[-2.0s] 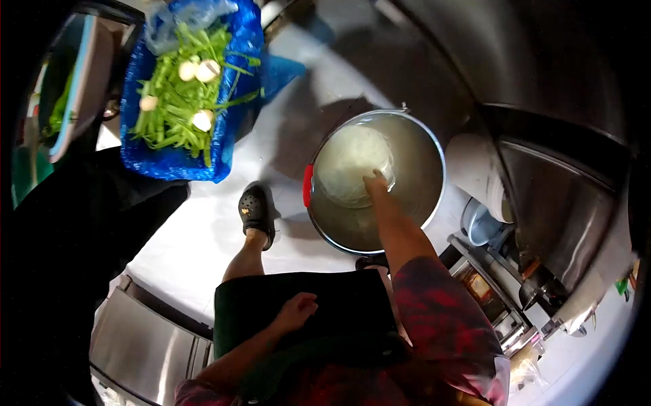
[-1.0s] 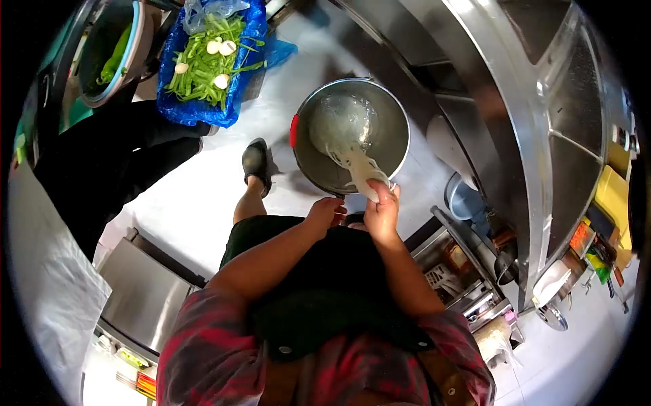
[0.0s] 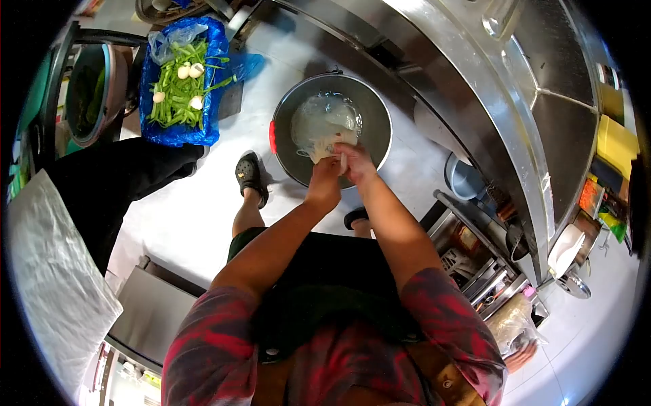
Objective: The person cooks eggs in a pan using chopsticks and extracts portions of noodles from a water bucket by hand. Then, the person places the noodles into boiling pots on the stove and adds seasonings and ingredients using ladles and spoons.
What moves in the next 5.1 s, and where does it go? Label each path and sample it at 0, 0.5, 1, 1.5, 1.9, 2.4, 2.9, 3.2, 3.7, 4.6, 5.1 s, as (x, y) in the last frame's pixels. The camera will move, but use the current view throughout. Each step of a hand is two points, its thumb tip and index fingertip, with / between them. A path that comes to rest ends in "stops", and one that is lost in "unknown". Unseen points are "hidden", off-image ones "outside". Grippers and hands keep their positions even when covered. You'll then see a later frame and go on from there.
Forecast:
bunch of white noodles: (332, 147) (345, 154) (333, 141) (341, 161) (357, 180) (366, 190) (348, 151) (343, 150) (376, 168) hidden outside
left hand: (335, 175)/(338, 163) (325, 167)/(327, 169) (298, 210)/(297, 205) (312, 180)/(329, 190) (322, 143)/(352, 153) (335, 143)/(360, 150) (345, 167)/(344, 151) (334, 183)/(339, 165) (305, 192)/(307, 182) (495, 289)/(485, 269) outside
right hand: (338, 147)/(337, 138) (349, 151)/(348, 143) (321, 144)/(330, 136) (334, 168)/(341, 157) (359, 195)/(360, 185) (365, 204)/(372, 193) (349, 151)/(349, 145) (341, 152)/(346, 145) (374, 172)/(382, 155) unknown

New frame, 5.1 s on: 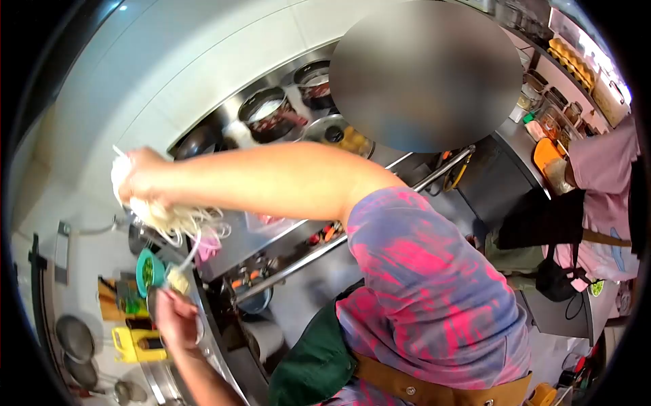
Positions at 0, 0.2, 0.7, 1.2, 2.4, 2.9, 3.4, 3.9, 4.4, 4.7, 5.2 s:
bunch of white noodles: (158, 206) (218, 78) (309, 39) (317, 72) hidden hidden hidden hidden hidden hidden hidden
bunch of white noodles: hidden hidden hidden hidden hidden hidden hidden (325, 388) (312, 403) (311, 404) (315, 386)
left hand: (160, 292)/(172, 297) (156, 104)/(165, 106) (293, 24)/(297, 25) (277, 83)/(278, 87) (331, 369)/(332, 367) (373, 362)/(375, 361) (376, 369)/(377, 367) (352, 374)/(352, 371) (336, 382)/(330, 373) (332, 387)/(318, 377) (324, 384)/(323, 381)
right hand: (126, 197)/(123, 181) (188, 57)/(191, 46) (289, 24)/(292, 22) (314, 60)/(311, 58) (327, 331)/(323, 331) (330, 369)/(327, 366) (351, 348)/(348, 349) (325, 386)/(323, 389) (309, 399)/(309, 403) (310, 400)/(306, 404) (306, 398)/(306, 395)

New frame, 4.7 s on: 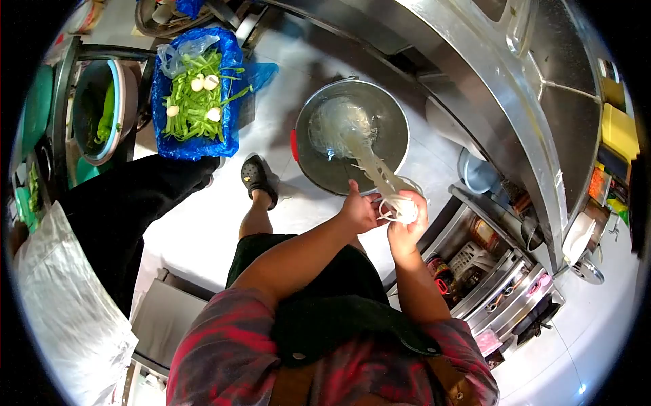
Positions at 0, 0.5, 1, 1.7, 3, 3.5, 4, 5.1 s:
bunch of white noodles: (391, 193) (385, 179) (365, 155) (403, 192) hidden hidden hidden outside
left hand: (352, 181)/(387, 192) (361, 159)/(364, 158) (353, 183)/(355, 172) (358, 166)/(360, 163) outside unknown
right hand: (399, 202)/(403, 193) (403, 186)/(403, 180) (363, 161)/(360, 158) (413, 203)/(411, 201) unknown

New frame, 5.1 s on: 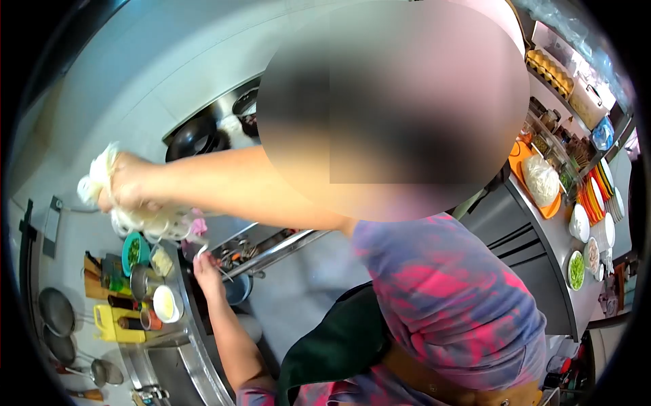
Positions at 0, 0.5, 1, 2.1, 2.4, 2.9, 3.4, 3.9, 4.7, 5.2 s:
bunch of white noodles: (127, 203) (306, 59) (356, 40) (444, 23) (467, 22) (460, 57) hidden hidden hidden hidden
left hand: (201, 255)/(208, 256) (297, 98)/(302, 105) (343, 66)/(347, 72) (430, 17)/(433, 20) (456, 14)/(459, 16) (413, 49)/(415, 49) (313, 129)/(313, 124) (289, 173)/(290, 165) (286, 189)/(283, 181) (295, 188)/(290, 182)
right hand: (105, 208)/(102, 200) (287, 41)/(288, 37) (336, 24)/(339, 22) outside (458, 3)/(461, 3) (467, 48)/(467, 50) (417, 120)/(417, 120) (393, 167)/(393, 164) (410, 116)/(411, 111) (410, 117)/(411, 117)

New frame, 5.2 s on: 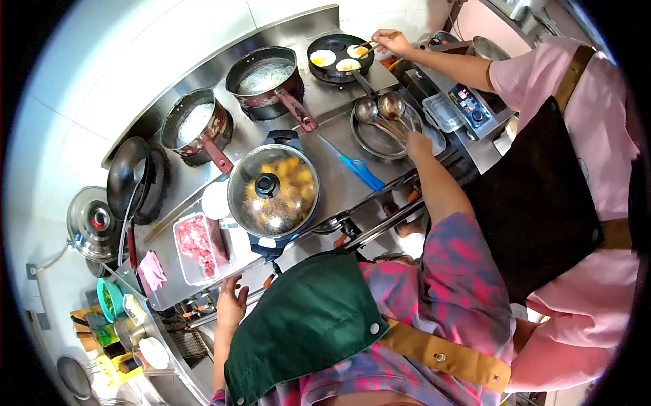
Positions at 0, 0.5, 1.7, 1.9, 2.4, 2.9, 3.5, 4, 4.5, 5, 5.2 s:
pair of wooden chopsticks: (395, 130) (274, 208) (325, 59) (322, 60) (348, 52) (343, 50) (339, 46) (344, 56) (388, 125) (390, 144) (390, 144)
left hand: (246, 289)/(239, 278) (290, 213)/(290, 199) (220, 231)/(220, 229) (216, 229)/(216, 227) (211, 232)/(211, 229) (207, 230)/(204, 228) (213, 225)/(205, 219) (215, 231)/(207, 225) (218, 234)/(215, 227) (226, 241)/(222, 234) (224, 250)/(220, 242)
right hand: (410, 142)/(411, 140) (321, 212)/(308, 201) (328, 58)/(326, 56) (324, 63)/(322, 60) (360, 46)/(360, 47) (359, 45)/(357, 47) (352, 38)/(350, 42) (347, 52)/(346, 53) (396, 120)/(397, 124) (396, 148)/(394, 148) (393, 154)/(389, 154)

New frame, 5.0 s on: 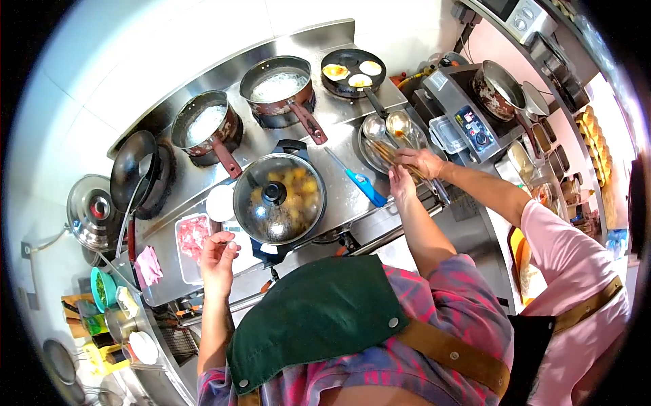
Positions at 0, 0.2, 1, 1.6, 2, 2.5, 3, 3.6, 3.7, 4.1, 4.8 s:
steel ladle: (375, 129) (375, 129) (375, 129) (375, 129) (378, 130) (378, 135) (421, 133) (456, 153) (458, 156) (484, 163) (508, 157)
small seasoning spoon: hidden hidden hidden hidden (531, 191) (531, 191) (531, 191) hidden hidden hidden (544, 194)
left hand: (232, 245)/(229, 237) (229, 253)/(225, 245) (241, 260)/(239, 251) (371, 207)/(369, 200) (388, 201)/(384, 196) (413, 177)/(412, 179) (442, 193)/(441, 188) (463, 199)/(462, 195) (472, 198)/(469, 195) (505, 204)/(495, 192) (527, 182)/(520, 174)
right hand: (401, 166)/(398, 165) (397, 171)/(393, 172) (437, 217)/(442, 216) (421, 175)/(422, 169) (420, 170)/(421, 161) (420, 182)/(422, 174) (475, 202)/(478, 192) (521, 138)/(515, 139) (518, 134)/(511, 135) (507, 198)/(506, 194) (544, 194)/(539, 191)

